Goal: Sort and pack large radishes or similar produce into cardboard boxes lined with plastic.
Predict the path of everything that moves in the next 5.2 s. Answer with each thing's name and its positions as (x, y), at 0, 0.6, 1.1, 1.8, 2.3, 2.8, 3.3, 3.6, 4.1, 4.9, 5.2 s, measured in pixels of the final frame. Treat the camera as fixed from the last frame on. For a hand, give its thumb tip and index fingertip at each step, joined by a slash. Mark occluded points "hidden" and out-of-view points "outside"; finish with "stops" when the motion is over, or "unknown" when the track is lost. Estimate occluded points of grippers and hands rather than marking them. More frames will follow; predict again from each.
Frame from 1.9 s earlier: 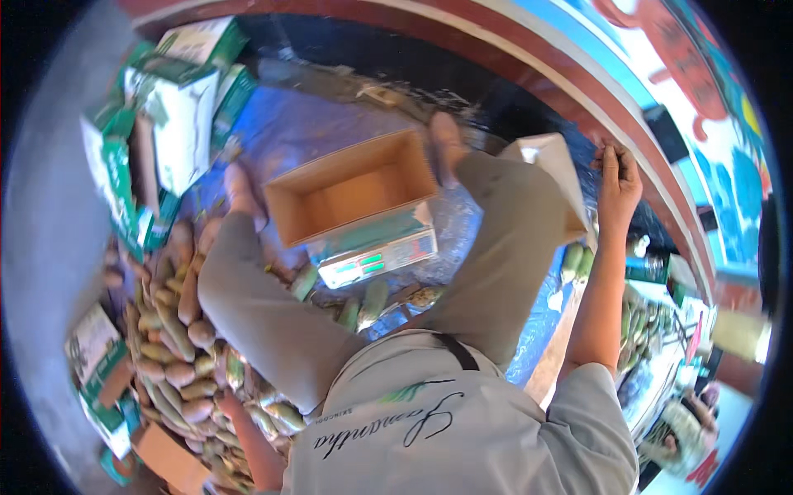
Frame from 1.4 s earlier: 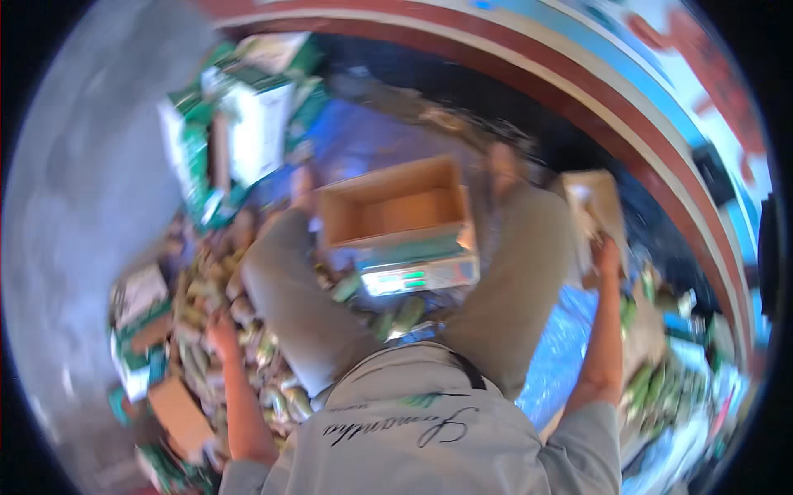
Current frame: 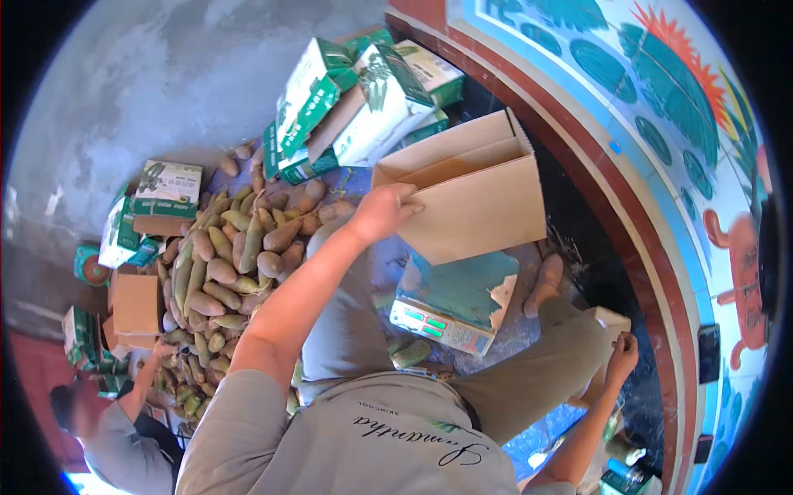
open brown cardboard box: (465, 188) (324, 131) (271, 205) (202, 236) (205, 235) (208, 238) (210, 241) (215, 239) (224, 236) (458, 206) (469, 264)
left hand: (423, 214)/(419, 201) (318, 179)/(308, 177) (259, 239)/(252, 238) (203, 275)/(208, 272) (199, 287)/(206, 281) (215, 271)/(218, 273) (219, 274)/(221, 279) (223, 270)/(224, 275) (229, 267)/(230, 273) (409, 235)/(408, 229) (433, 285)/(435, 279)
right hand: (624, 339)/(624, 337) (597, 222)/(594, 218) (573, 231)/(572, 228) (575, 232)/(574, 229) (578, 238)/(578, 235) (578, 243)/(577, 240) (576, 244)/(575, 243) (576, 244)/(576, 243) (580, 247)/(579, 246) (603, 252)/(603, 250) (648, 320)/(648, 317)

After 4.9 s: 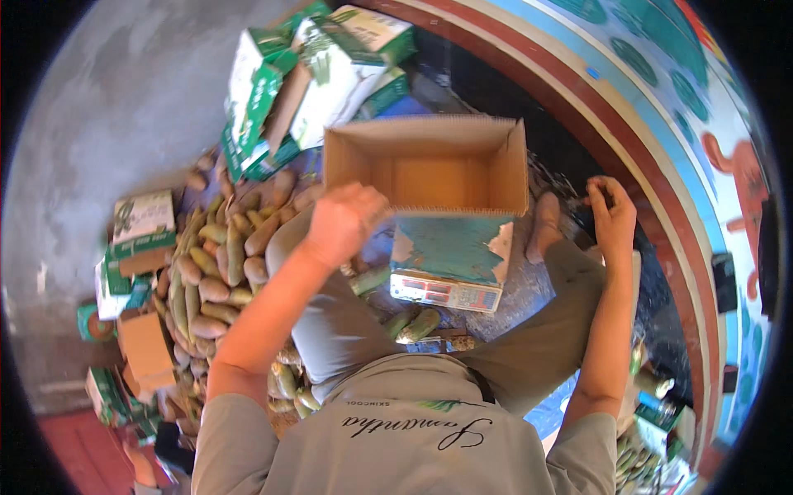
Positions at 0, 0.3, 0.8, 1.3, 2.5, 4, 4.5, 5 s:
open brown cardboard box: (428, 167) (452, 224) (456, 229) (464, 236) stops
clear plastic liner bag: hidden (610, 283) (593, 290) (662, 286) (378, 249) (447, 231) (476, 219) (440, 203)
left hand: (379, 213)/(376, 207) (420, 256)/(421, 250) (422, 250)/(425, 234) (593, 259)/(612, 237) (271, 222)/(287, 229) (401, 219)/(401, 223) (415, 216)/(395, 174) (329, 158)/(328, 149)
right hand: (598, 189)/(597, 186) (657, 252)/(656, 249) (605, 301)/(607, 305) (652, 304)/(659, 297) (505, 230)/(464, 239) (498, 237)/(507, 244) (554, 157)/(546, 162) (561, 208)/(563, 195)

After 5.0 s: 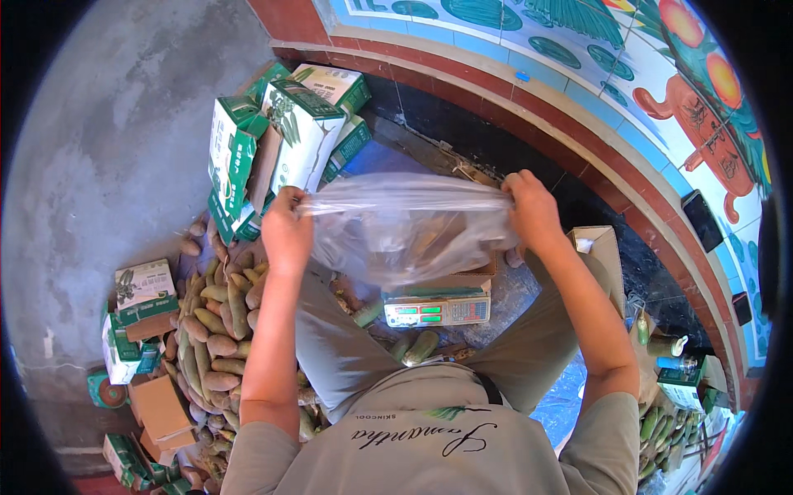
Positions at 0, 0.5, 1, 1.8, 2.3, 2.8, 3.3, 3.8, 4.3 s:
clear plastic liner bag: (406, 225) (416, 130) (421, 273) (451, 264) (439, 269) (426, 253) (430, 249) (440, 259) (433, 245)
left hand: (306, 204)/(304, 196) (306, 210)/(306, 199) (311, 238)/(315, 231) (423, 266)/(419, 268) (423, 267)/(421, 266) (382, 240)/(376, 233) (358, 221)/(358, 227) (375, 244)/(375, 248) (385, 239)/(379, 226)
right hand: (515, 204)/(513, 191) (562, 183)/(555, 168) (532, 207)/(521, 197) (445, 252)/(444, 256) (450, 266)/(452, 259) (475, 237)/(475, 237) (504, 218)/(505, 222) (514, 242)/(513, 236) (490, 239)/(492, 220)

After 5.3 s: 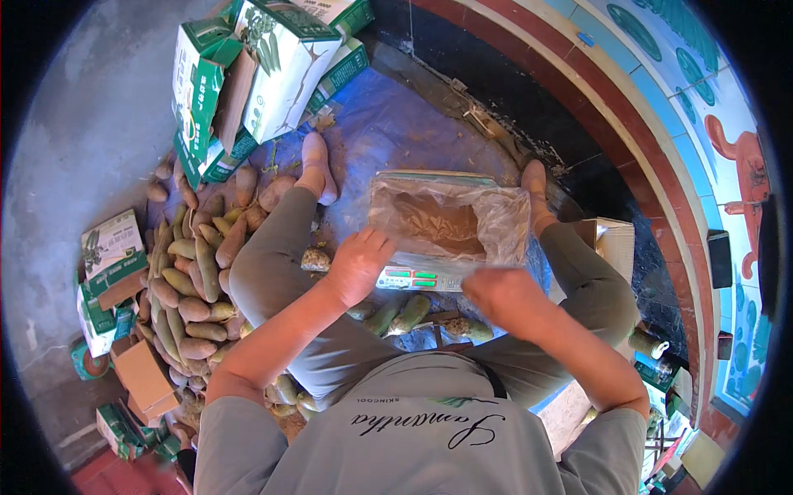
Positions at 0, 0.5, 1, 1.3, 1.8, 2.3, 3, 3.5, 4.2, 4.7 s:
open brown cardboard box: (446, 223) (451, 210) (452, 217) (424, 215) (444, 214) (433, 212) (440, 220) stops
clear plastic liner bag: (449, 220) (439, 210) (437, 216) (414, 216) stops
plump green radish with a long root: hidden hidden hidden hidden (270, 298) (270, 298) (237, 281) (306, 233) (438, 207) (439, 219)
left hand: (386, 259)/(391, 250) (391, 256)/(394, 246) (393, 257)/(403, 240) (294, 246)/(279, 220) (292, 363)/(280, 359) (296, 332)/(279, 332) (243, 325)/(256, 333) (241, 295)/(249, 261) (322, 200)/(336, 206) (228, 266)/(227, 266)
right hand: (483, 294)/(479, 287) (457, 243)/(458, 240) (452, 231)/(446, 226) (457, 249)/(452, 227) (468, 258)/(460, 235) (460, 253)/(451, 233) (286, 276)/(288, 285) (314, 289)/(307, 226) (458, 274)/(446, 197) (454, 237)/(450, 202)

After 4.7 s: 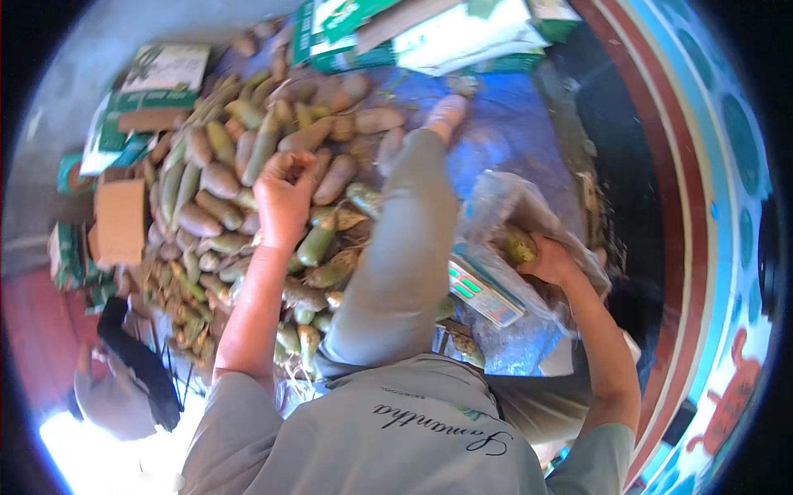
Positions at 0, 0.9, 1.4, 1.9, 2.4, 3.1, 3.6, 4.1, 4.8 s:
stout dark green radish: (316, 241) (316, 241) (331, 256) (291, 254) stops
green radish with a yellowish tip: hidden hidden hidden (269, 306) (269, 306) (269, 306) (261, 306) (245, 336) (229, 371)
left hand: (315, 165)/(314, 164) (296, 276)/(283, 263) (322, 274)/(320, 245) (245, 318)/(232, 312) (295, 359)/(279, 354) (298, 362)/(284, 355) (290, 315)/(266, 306) (279, 342)/(261, 333) (308, 329)/(290, 316)
right hand: (526, 271)/(536, 238) (547, 250)/(555, 238) (560, 276)/(564, 259) (557, 267)/(563, 254) (565, 271)/(571, 257) (562, 274)/(566, 256) (557, 275)/(562, 258) (559, 279)/(564, 261) (551, 280)/(556, 262)

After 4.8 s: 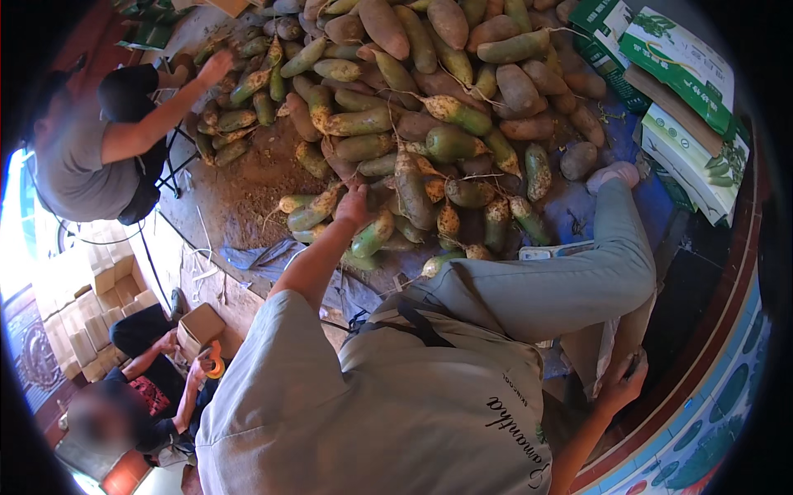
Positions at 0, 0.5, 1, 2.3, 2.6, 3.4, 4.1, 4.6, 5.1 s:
long muddy brownish radish: (413, 189) (413, 189) (413, 189) (408, 179) (408, 180) (390, 234) stops
short green radish: (368, 202) (347, 190) stops
left hand: (378, 212)/(370, 186) (353, 196)/(334, 171) (388, 242)/(369, 215) (426, 186)/(387, 165) (422, 192)/(388, 164) (361, 184)/(343, 171) (335, 151)/(332, 156) (305, 120)/(310, 124) (390, 132)/(395, 130)
right hand: (636, 357)/(643, 349) (638, 356)/(646, 347) (635, 359)/(641, 352) (626, 362)/(636, 354) (623, 364)/(633, 358) (622, 365)/(630, 359) (622, 368)/(629, 362) (621, 364)/(628, 359) (614, 371)/(622, 366)

